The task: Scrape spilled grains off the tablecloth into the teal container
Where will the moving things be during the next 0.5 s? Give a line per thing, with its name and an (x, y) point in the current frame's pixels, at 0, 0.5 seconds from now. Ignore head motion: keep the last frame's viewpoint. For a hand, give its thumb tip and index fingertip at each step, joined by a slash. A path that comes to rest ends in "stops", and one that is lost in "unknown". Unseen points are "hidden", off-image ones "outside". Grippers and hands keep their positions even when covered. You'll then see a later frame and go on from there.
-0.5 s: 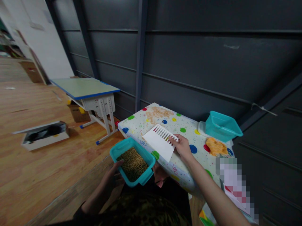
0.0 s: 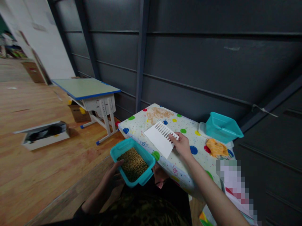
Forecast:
right hand: (169, 134)/(170, 137) (162, 134)/(165, 136)

